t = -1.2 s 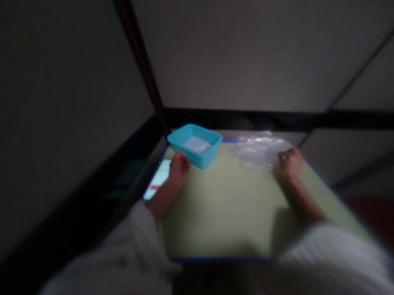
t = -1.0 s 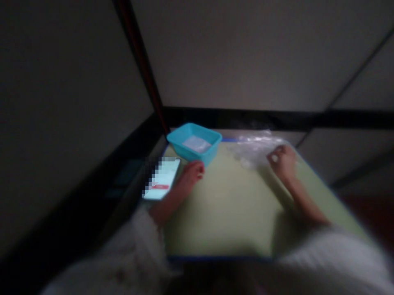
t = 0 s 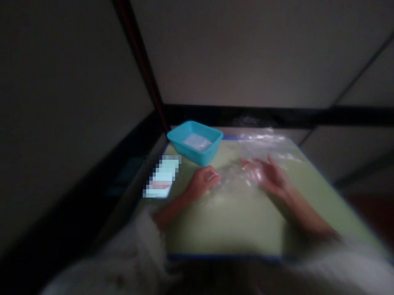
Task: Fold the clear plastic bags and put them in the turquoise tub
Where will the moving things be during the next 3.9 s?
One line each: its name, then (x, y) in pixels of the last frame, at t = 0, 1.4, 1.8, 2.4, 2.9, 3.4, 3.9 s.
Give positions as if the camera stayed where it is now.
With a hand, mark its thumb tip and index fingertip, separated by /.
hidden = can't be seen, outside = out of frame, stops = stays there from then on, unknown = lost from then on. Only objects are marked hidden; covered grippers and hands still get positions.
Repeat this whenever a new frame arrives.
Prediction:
clear plastic bag: (236, 179) (235, 201) (235, 190) (236, 200) (237, 196) (238, 195) hidden
right hand: (264, 156)/(255, 162) (257, 202)/(238, 181) (249, 183)/(240, 167) (245, 186)/(238, 167) (244, 181)/(238, 166) (252, 180)/(244, 166) (263, 172)/(255, 162)

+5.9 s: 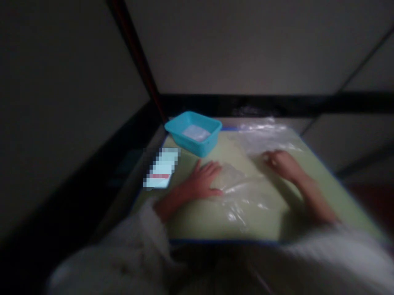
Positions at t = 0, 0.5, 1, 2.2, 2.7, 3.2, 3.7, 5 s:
clear plastic bag: (241, 193) (239, 193) (239, 194) (235, 193) (232, 192) (232, 191) (232, 190) (225, 190)
left hand: (222, 194)/(222, 169) (222, 196)/(218, 167) (220, 195)/(217, 168) (233, 181)/(230, 166) (224, 181)/(222, 165) (218, 179)/(217, 164) (218, 179)/(217, 164) (207, 181)/(208, 168)
right hand: (263, 163)/(258, 160) (241, 178)/(239, 168) (237, 187)/(234, 172) (232, 170)/(230, 159) (232, 173)/(233, 158) (238, 170)/(239, 157) (243, 185)/(245, 166) (234, 202)/(238, 177)

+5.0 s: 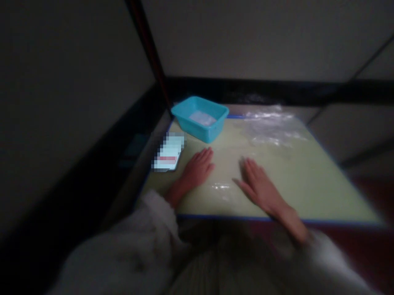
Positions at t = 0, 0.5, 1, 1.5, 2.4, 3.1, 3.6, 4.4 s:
left hand: (212, 166)/(213, 153) (214, 166)/(213, 153) (235, 182)/(234, 166) (214, 171)/(213, 157) (229, 175)/(226, 158) (234, 174)/(231, 158) (214, 169)/(213, 155) (223, 179)/(222, 163)
right hand: (239, 185)/(243, 162) (232, 202)/(235, 170) (232, 202)/(235, 171) (233, 209)/(237, 170) (243, 181)/(244, 156) (238, 163)/(240, 146) (238, 162)/(242, 146) (231, 205)/(231, 169)

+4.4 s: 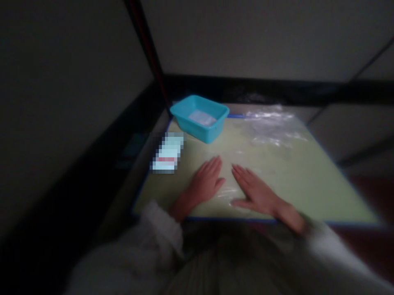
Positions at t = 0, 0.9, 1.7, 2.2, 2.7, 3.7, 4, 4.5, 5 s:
left hand: (224, 180)/(223, 163) (234, 194)/(230, 169) (211, 178)/(215, 168) (213, 181)/(217, 178) (220, 189)/(225, 186) (227, 201)/(233, 196) (226, 200)/(232, 195) (229, 193)/(230, 197) (226, 182)/(230, 171)
right hand: (232, 206)/(232, 170) (244, 212)/(244, 172) (251, 228)/(244, 216) (249, 223)/(251, 225) (248, 221)/(251, 228) (251, 217)/(255, 223) (251, 204)/(250, 209) (253, 192)/(252, 194) (248, 178)/(246, 167)

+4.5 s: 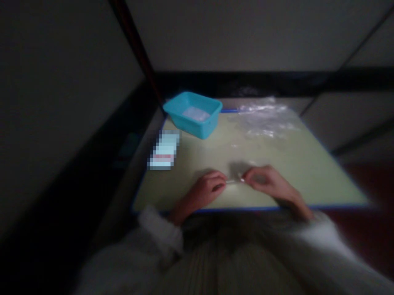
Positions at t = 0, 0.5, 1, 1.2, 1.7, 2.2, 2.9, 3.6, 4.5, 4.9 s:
left hand: (225, 186)/(226, 189) (222, 176)/(225, 164) (229, 201)/(232, 179) (231, 203)/(231, 179) (218, 202)/(218, 177) (229, 198)/(226, 172) (220, 199)/(221, 176) (219, 165)/(225, 153) (221, 167)/(226, 161) (218, 158)/(221, 157)
right hand: (248, 183)/(247, 185) (244, 170)/(241, 160) (235, 182)/(226, 167) (233, 184)/(227, 167) (231, 183)/(230, 164) (229, 182)/(225, 165) (232, 185)/(227, 166) unknown

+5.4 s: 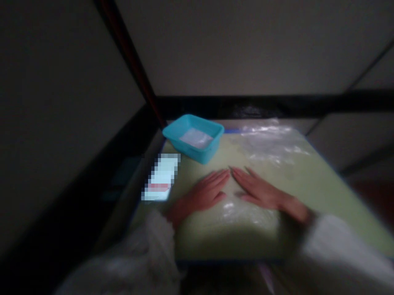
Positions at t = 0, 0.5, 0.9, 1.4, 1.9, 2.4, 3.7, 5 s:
clear plastic bag: (237, 202) (237, 203) (237, 203) (237, 200) (237, 200) (237, 200) (241, 201) (245, 207)
left hand: (225, 195)/(230, 177) (226, 197)/(231, 177) (226, 197)/(231, 178) (223, 194)/(229, 187) (224, 196)/(227, 194) (224, 198)/(229, 198) unknown
right hand: (241, 199)/(233, 174) (239, 205)/(232, 176) (239, 205)/(232, 176) (253, 182)/(243, 177) (251, 180)/(242, 175) (251, 180)/(240, 173) (257, 184)/(247, 174) (238, 186)/(227, 172)

